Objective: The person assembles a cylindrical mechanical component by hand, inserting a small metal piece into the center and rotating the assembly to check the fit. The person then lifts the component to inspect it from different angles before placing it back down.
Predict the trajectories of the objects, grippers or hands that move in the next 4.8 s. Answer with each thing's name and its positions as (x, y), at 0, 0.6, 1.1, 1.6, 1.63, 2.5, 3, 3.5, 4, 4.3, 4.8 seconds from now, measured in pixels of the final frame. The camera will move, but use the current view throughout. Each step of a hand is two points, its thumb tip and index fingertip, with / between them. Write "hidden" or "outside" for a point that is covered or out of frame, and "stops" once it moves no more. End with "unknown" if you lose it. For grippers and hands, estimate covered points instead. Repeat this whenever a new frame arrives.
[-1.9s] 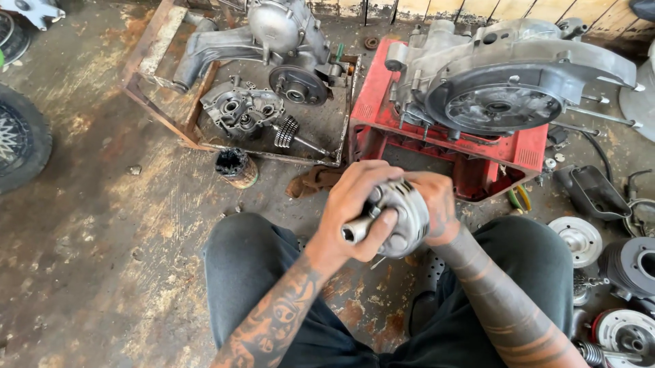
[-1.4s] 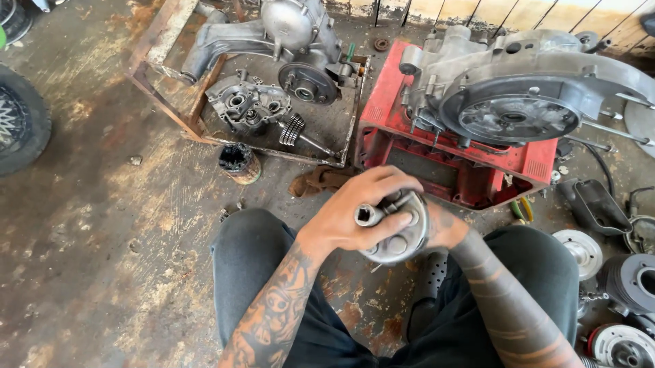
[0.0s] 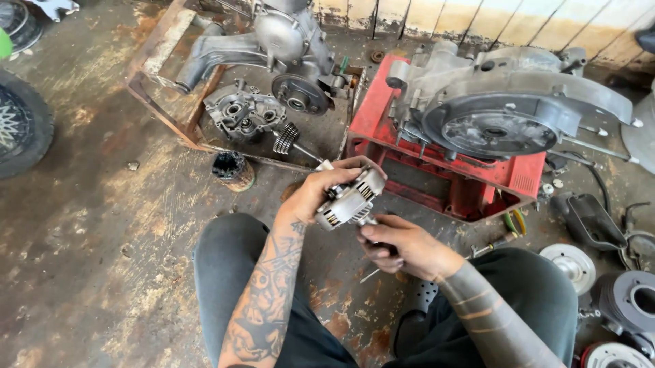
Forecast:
round metal clutch assembly: (350, 199) (360, 209) (358, 224) (363, 225) (359, 229) (351, 206) (322, 208) (329, 216) (344, 201) (336, 202) (321, 201)
socket wrench with threaded bolt: (331, 178) (344, 185) (344, 197) (341, 199) (337, 202) (321, 203) (290, 199) (300, 196) (310, 189) (302, 195) (290, 194)
short steel socket: (367, 224) (376, 234) hidden hidden hidden (381, 217) (353, 220) (352, 242) (359, 225) (363, 214) (361, 212)
left hand: (359, 173)/(382, 173) (378, 182)/(390, 177) (377, 202)/(393, 202) (372, 199)/(390, 187) (368, 204)/(388, 191) (346, 188)/(368, 174) (308, 189)/(340, 169) (324, 191)/(362, 185) (336, 181)/(352, 168) (328, 184)/(350, 164) (306, 179)/(337, 160)
right hand: (364, 226)/(363, 237) (355, 247)/(368, 235) (339, 270)/(350, 248) (367, 259)/(356, 245) (366, 266)/(352, 246) (363, 235)/(381, 226) (356, 200)/(354, 233) (358, 240)/(359, 268) (356, 227)/(370, 214) (364, 207)/(370, 231) (352, 219)/(368, 203)

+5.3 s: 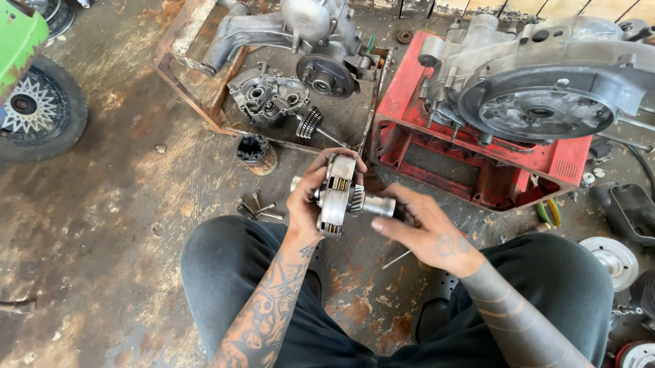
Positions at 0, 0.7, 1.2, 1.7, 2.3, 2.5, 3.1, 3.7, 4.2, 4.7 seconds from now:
round metal clutch assembly: (338, 194) (360, 199) (351, 212) (350, 210) (338, 207) (335, 202) (342, 207) (343, 206) (337, 202) (335, 192)
socket wrench with threaded bolt: (305, 188) (317, 198) (309, 208) (307, 205) (300, 202) (296, 198) (304, 204) (303, 203) (299, 199) (309, 186)
short steel socket: (380, 205) hidden hidden (396, 213) (386, 212) (386, 206) (388, 209) (391, 209) (389, 205) (379, 198)
left hand: (322, 173)/(355, 154) (342, 181)/(361, 157) (333, 200)/(362, 162) (327, 200)/(364, 164) (315, 192)/(356, 162) (312, 187)/(353, 160) (321, 194)/(357, 164) (320, 193)/(356, 161) (315, 188)/(354, 160) (321, 173)/(352, 154)
right hand: (379, 218)/(375, 217) (381, 202)/(372, 201) (397, 182)/(389, 233) (401, 187)/(383, 239) (397, 192)/(388, 242) (379, 231)/(389, 200) (380, 231)/(378, 206) (376, 230)/(394, 199) (380, 228)/(383, 202) (378, 215)/(384, 179)

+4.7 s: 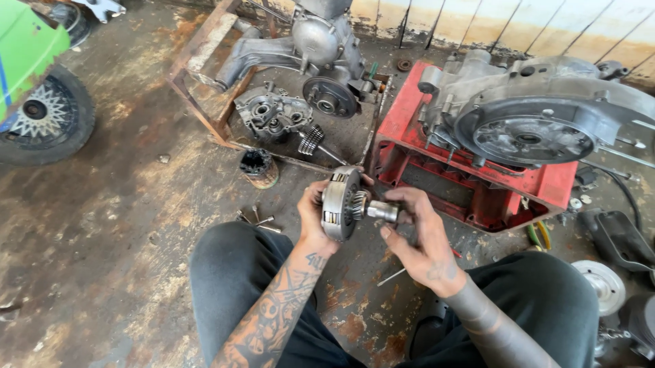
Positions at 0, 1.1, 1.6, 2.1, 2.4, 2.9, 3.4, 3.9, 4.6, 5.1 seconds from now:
round metal clutch assembly: (342, 203) (349, 201) (348, 204) (350, 205) (346, 202) (315, 183) (395, 236) (400, 252) (382, 265) (381, 231)
socket wrench with threaded bolt: (317, 196) (325, 197) (324, 198) (324, 200) (322, 199) (340, 188) (375, 226) (380, 202) (291, 187) (285, 189)
short steel socket: (383, 212) (382, 212) (383, 214) (382, 216) (391, 282) (326, 282) stops
left hand: (329, 184)/(360, 168) (336, 182)/(363, 166) (336, 184)/(361, 168) (337, 186)/(358, 168) (332, 183)/(357, 165) (299, 170)/(324, 152) (397, 226)/(402, 204) (397, 207)/(402, 191) (297, 168)/(291, 169) (291, 171)/(288, 172)
right hand: (383, 227)/(390, 193) (384, 224)/(385, 189) (406, 196)/(384, 194) (393, 203)/(384, 216) (380, 223)/(379, 206) (413, 226)/(409, 222) (416, 225)/(389, 233) (413, 241)/(406, 244) (379, 283)/(385, 254) (375, 248)/(382, 222)

